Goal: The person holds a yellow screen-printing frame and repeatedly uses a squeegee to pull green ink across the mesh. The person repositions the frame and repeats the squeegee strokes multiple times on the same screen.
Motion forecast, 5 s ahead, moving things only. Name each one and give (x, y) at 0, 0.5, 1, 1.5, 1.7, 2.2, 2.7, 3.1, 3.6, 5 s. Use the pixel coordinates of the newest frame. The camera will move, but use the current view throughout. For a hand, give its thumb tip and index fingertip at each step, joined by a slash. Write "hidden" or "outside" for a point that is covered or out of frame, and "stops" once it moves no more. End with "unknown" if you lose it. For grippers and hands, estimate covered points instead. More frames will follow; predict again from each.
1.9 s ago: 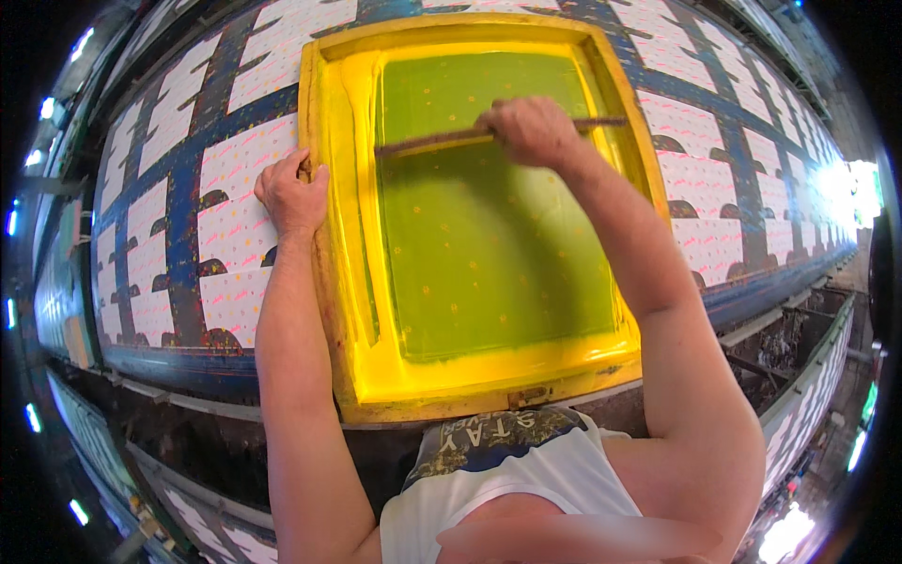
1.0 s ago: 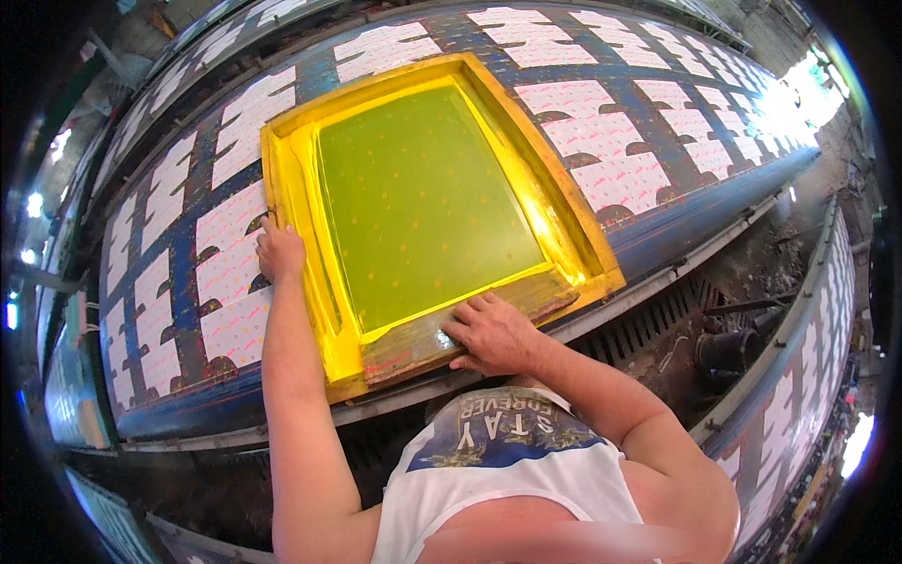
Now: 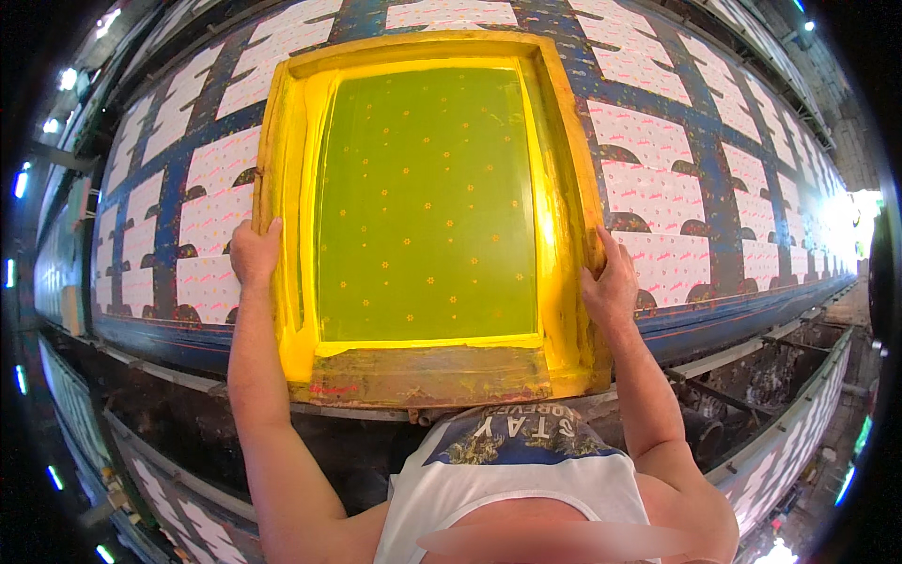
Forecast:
yellow screen-printing frame: (428, 204) (452, 192) (596, 187) (642, 196) (648, 194) (644, 201) (625, 206) (633, 213) (640, 215) (626, 211)
wooden squeegee: (428, 376) (457, 377) (612, 351) (656, 347) (661, 347) (657, 347) (654, 354) (642, 353) (663, 326) (652, 352)
left hand: (276, 221)/(260, 230) (270, 220)/(263, 216) (408, 196)/(395, 189) (500, 204)/(479, 200) (515, 202)/(497, 193) (511, 210)/(488, 202) (507, 215)/(481, 183) (515, 199)/(490, 163) (517, 190)/(492, 154) (510, 205)/(481, 171)
right hand: (587, 271)/(602, 227) (613, 257)/(620, 217) (703, 254)/(711, 225) (728, 259)/(734, 235) (731, 258)/(737, 233) (726, 262)/(733, 238) (720, 328)/(723, 312) (687, 374)/(682, 354) (683, 337)/(670, 322) (670, 357)/(662, 338)

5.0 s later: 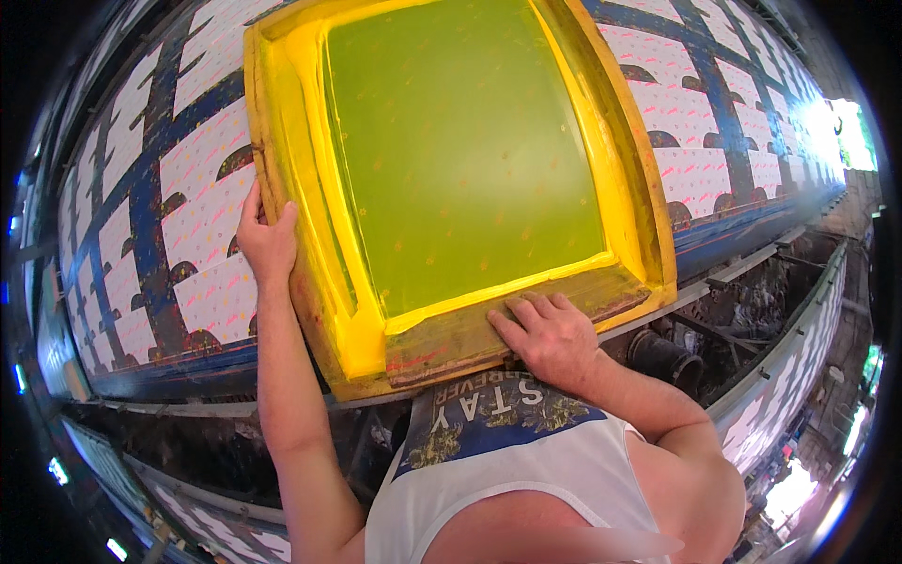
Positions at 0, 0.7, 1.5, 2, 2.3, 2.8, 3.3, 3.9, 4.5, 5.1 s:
yellow screen-printing frame: (454, 155) (457, 147) (447, 140) (449, 145) (452, 150) (459, 145) (447, 135) (464, 143) (489, 129) (629, 109)
wooden squeegee: (519, 324) (486, 237) outside (448, 48) (485, 168) (511, 305) (520, 327) (504, 325) (521, 327) (653, 270)
left hand: (288, 204)/(260, 181) (292, 201)/(258, 185) (285, 212)/(247, 200) (282, 205)/(249, 194) (286, 190)/(254, 181) (291, 177)/(264, 170) (277, 190)/(250, 187) (278, 207)/(261, 207) (269, 209)/(260, 198) (449, 132)/(428, 121)
right hand: (518, 339)/(501, 315) (494, 248)/(472, 225) outside (452, 47)/(436, 47) (491, 169)/(472, 163) (506, 315)/(502, 297) (555, 352)/(548, 325) (628, 189)/(639, 144) (652, 175)/(655, 134) (723, 164)/(724, 133)

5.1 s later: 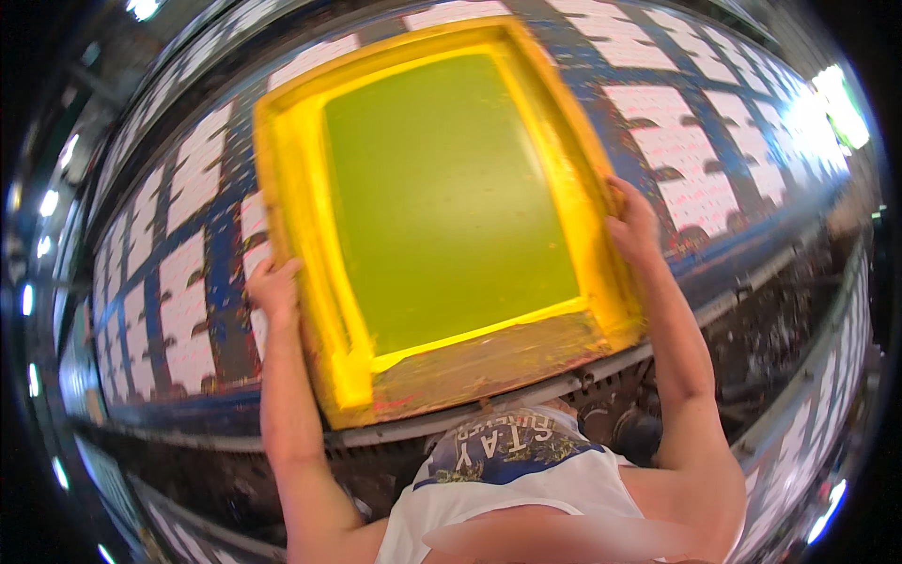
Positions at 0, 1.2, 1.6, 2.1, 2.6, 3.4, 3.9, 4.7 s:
yellow screen-printing frame: (445, 202) (509, 193) (511, 198) (500, 214) (494, 214) (498, 210) (503, 220) (502, 211)
wooden squeegee: (490, 364) (556, 349) (557, 352) (557, 356) (555, 354) (564, 349) (555, 353) (565, 331)
left hand: (296, 262)/(287, 254) (369, 254)/(351, 246) (355, 208)/(326, 189) (340, 188)/(320, 166) (338, 192)/(319, 172) (327, 197)/(310, 178) (335, 187)/(315, 170) (368, 255)/(348, 225)
right hand: (618, 217)/(613, 178) (664, 220)/(668, 188) (695, 266)/(699, 249) (691, 272)/(694, 255) (692, 272)/(692, 257) (693, 280)/(691, 268) (618, 367)/(608, 348) (582, 334)/(554, 323)

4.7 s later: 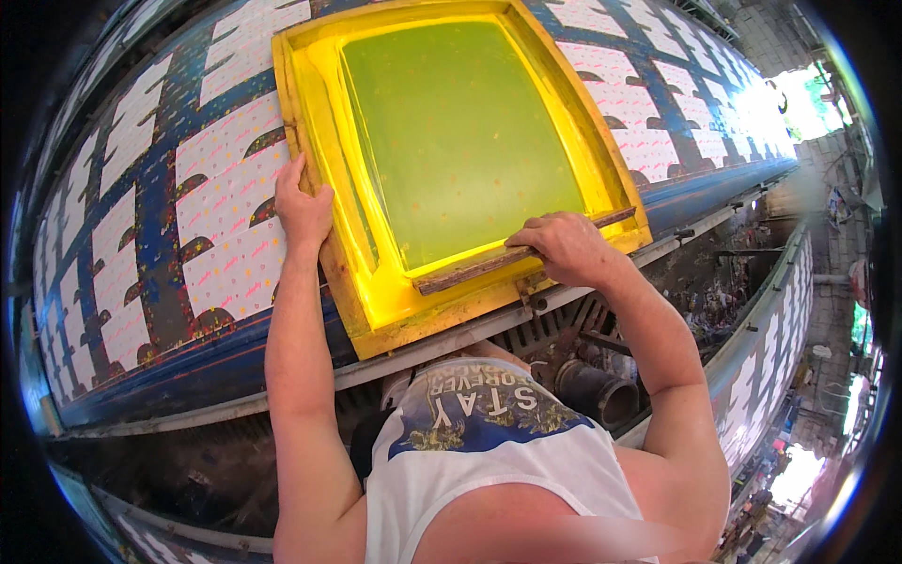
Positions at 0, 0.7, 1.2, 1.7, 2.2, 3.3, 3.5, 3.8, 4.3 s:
yellow screen-printing frame: (454, 145) (456, 144) (455, 136) (447, 127) (447, 133) (459, 137) stops
wooden squeegee: (527, 251) (552, 253) (487, 147) (423, 38) (425, 30) (519, 273) (520, 272) (541, 272) (540, 267)
left hand: (317, 186)/(299, 155) (315, 191)/(291, 161) (313, 201)/(275, 178) (312, 202)/(274, 188) (311, 202)/(278, 185) (278, 481)/(313, 428) unknown
right hand: (544, 253)/(516, 244) (561, 258)/(540, 244) (492, 155)/(471, 145) (422, 41)/(411, 38) (425, 32)/(415, 29) (499, 296)/(498, 261) (499, 307)/(497, 269) (574, 281)/(571, 254) (638, 193)/(634, 170)

